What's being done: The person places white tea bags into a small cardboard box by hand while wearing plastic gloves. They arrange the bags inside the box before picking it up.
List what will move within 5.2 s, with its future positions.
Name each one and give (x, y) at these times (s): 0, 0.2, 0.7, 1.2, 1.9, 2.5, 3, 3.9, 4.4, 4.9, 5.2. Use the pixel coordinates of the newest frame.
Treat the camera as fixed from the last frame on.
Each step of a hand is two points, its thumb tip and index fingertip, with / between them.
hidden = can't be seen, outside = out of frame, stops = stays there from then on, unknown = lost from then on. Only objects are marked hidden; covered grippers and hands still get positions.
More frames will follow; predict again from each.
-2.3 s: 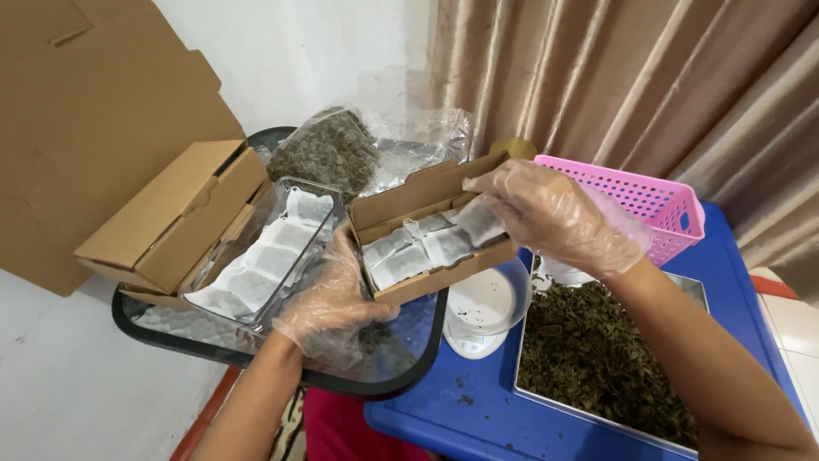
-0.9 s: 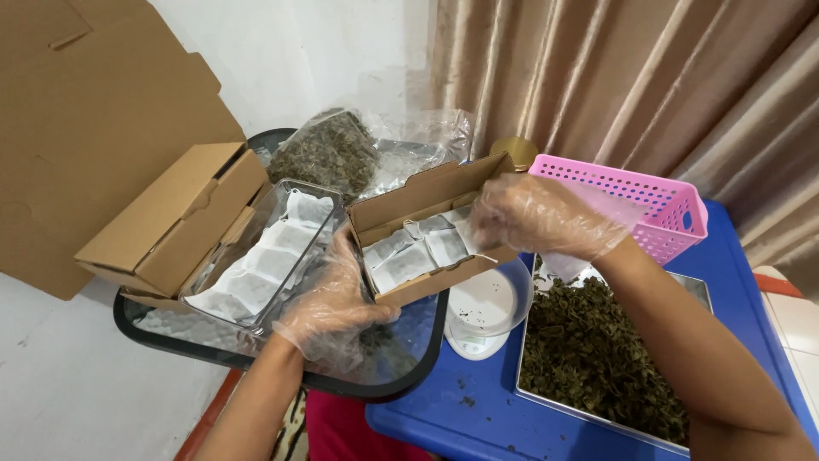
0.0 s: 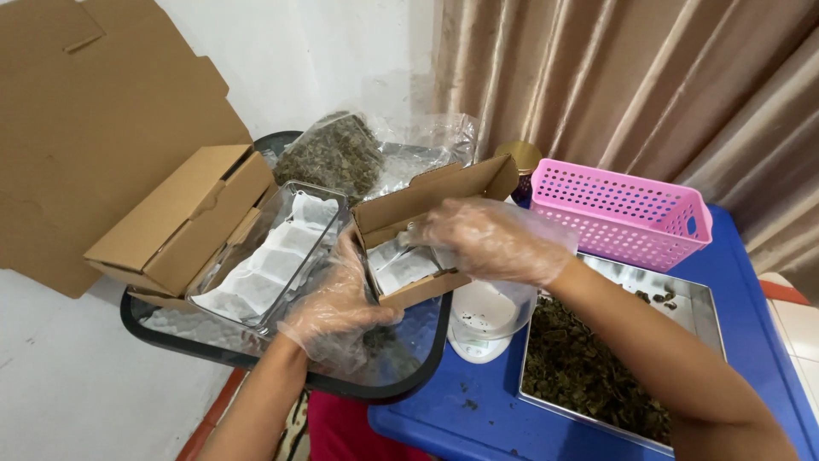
white tea bag: hidden hidden hidden hidden hidden hidden hidden (276, 233) (360, 246) (390, 251) (401, 246)
left hand: (396, 321)/(366, 234) (392, 323)/(367, 234) (393, 323)/(365, 234) (398, 322)/(366, 232) (391, 322)/(366, 237) (393, 323)/(367, 236) (394, 324)/(366, 236) (412, 318)/(374, 287) (400, 323)/(364, 242) (398, 317)/(364, 227) (402, 318)/(367, 230)
right hand: (434, 247)/(435, 259) (426, 249)/(419, 261) (438, 260)/(409, 276) (455, 242)/(439, 259) (454, 252)/(459, 250) (504, 232)/(489, 243) (494, 253)/(489, 266) (291, 220)/(296, 228) (358, 248)/(353, 229) (413, 245)/(392, 227) (437, 234)/(432, 233)

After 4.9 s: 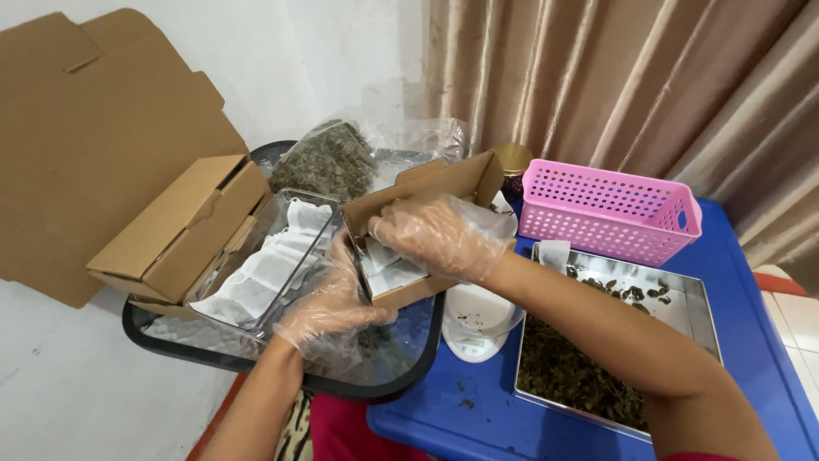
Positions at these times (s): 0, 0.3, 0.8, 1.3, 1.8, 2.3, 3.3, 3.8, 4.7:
small open cardboard box: (426, 234) (428, 236) (427, 236) (427, 237) (446, 220) (445, 226) (437, 232) stops
white tea bag: hidden hidden hidden hidden hidden (281, 260) (406, 263) (397, 254) (399, 259)
left hand: (390, 315)/(356, 229) (394, 316)/(359, 231) (389, 317)/(358, 235) (391, 315)/(358, 232) (401, 311)/(373, 274) (397, 295)/(356, 269) (392, 319)/(360, 231) (403, 313)/(366, 229) (398, 312)/(365, 230)
right hand: (405, 245)/(383, 227) (428, 234)/(422, 233) (423, 254)/(420, 255) (400, 253)/(399, 248) (349, 250)/(356, 257) (289, 291)/(298, 252) (410, 257)/(394, 251) (401, 268)/(412, 241) (401, 275)/(391, 239)

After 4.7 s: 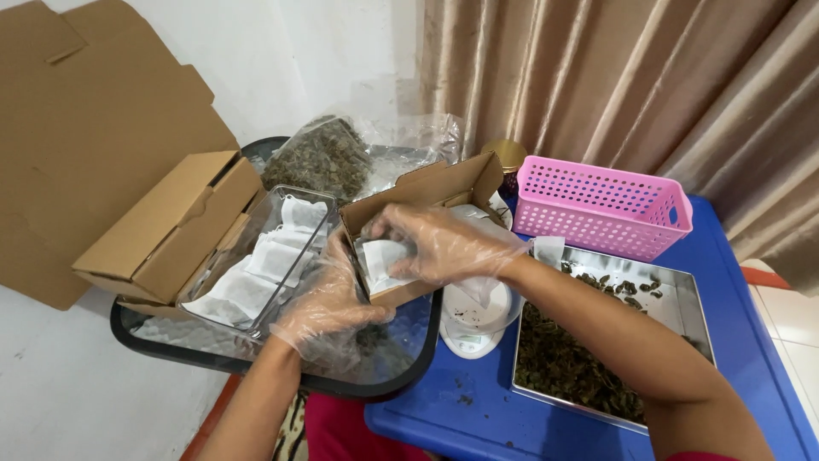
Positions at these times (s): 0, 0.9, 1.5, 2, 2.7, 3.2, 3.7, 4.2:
white tea bag: hidden hidden hidden hidden hidden (257, 263) (370, 243) (441, 246)
left hand: (385, 313)/(352, 230) (392, 316)/(357, 233) (387, 315)/(352, 233) (392, 314)/(353, 232) (395, 312)/(370, 274) (388, 314)/(387, 278) (392, 325)/(357, 250) (392, 317)/(355, 229)
right hand: (387, 276)/(377, 239) (420, 238)/(414, 238) (460, 214)/(451, 226) (477, 204)/(468, 227) (216, 200)/(224, 218) (223, 263)/(234, 249) (372, 257)/(373, 229) (437, 238)/(436, 231)

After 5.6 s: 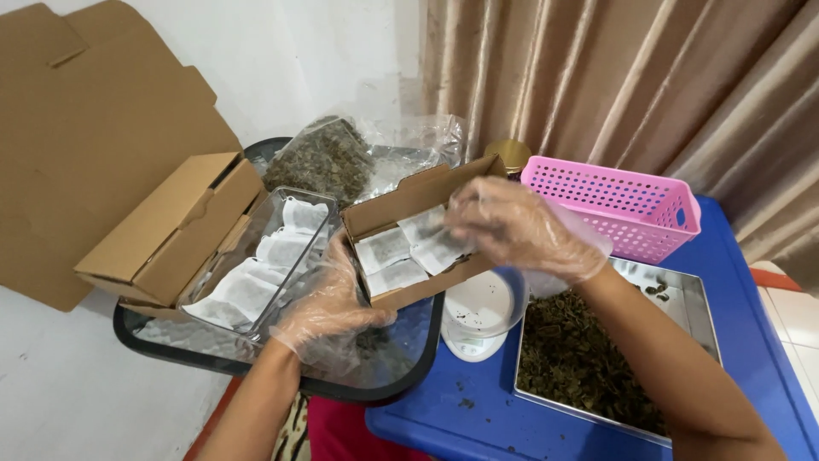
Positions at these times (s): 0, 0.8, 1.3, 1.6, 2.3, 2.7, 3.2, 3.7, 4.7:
white tea bag: hidden hidden hidden (267, 256) (400, 178) (464, 211) stops
left hand: (393, 319)/(359, 234) (393, 321)/(355, 235) (403, 313)/(369, 283) (407, 315)/(368, 286) (386, 324)/(351, 233) (397, 318)/(356, 229) stops
right hand: (447, 243)/(448, 238) (495, 205)/(485, 199) (285, 216)/(283, 206) (276, 239)/(284, 253) (440, 219)/(437, 198) (488, 210)/(480, 201) (473, 198)/(477, 208) (459, 217)/(461, 230) (453, 210)/(457, 227)

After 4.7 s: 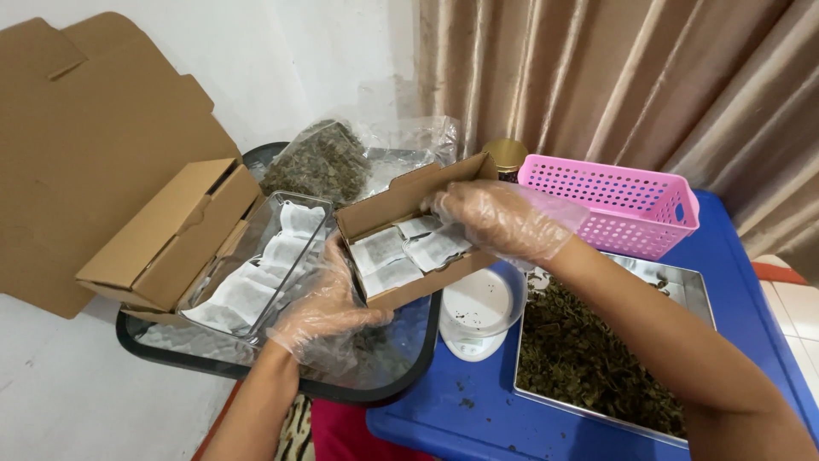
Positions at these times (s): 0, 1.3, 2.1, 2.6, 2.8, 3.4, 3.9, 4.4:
small open cardboard box: (420, 234) (418, 235) (419, 233) (418, 234) (417, 234) (420, 234) (440, 238) (431, 207)
white tea bag: hidden hidden hidden hidden hidden hidden (489, 237) (493, 197)
white tea bag: (379, 250) (379, 250) (379, 250) (379, 250) (379, 250) (379, 250) (394, 246) (377, 225)
white tea bag: (438, 247) (425, 247) (426, 246) (426, 246) (426, 246) (426, 246) (445, 249) (442, 220)
white tea bag: (448, 214) hidden hidden hidden hidden hidden (470, 212) (467, 170)
left hand: (394, 318)/(353, 234) (389, 320)/(351, 239) (396, 316)/(351, 233) (390, 318)/(351, 235) (387, 318)/(351, 235) (391, 319)/(354, 239) (405, 316)/(361, 226) (426, 302)/(347, 207)
right hand: (442, 211)/(447, 228) (450, 233)/(445, 228) (431, 220)/(425, 212) (427, 224)/(418, 217) (419, 221)/(412, 214) (450, 222)/(430, 223) (527, 210)/(516, 201) (537, 178)/(508, 169)

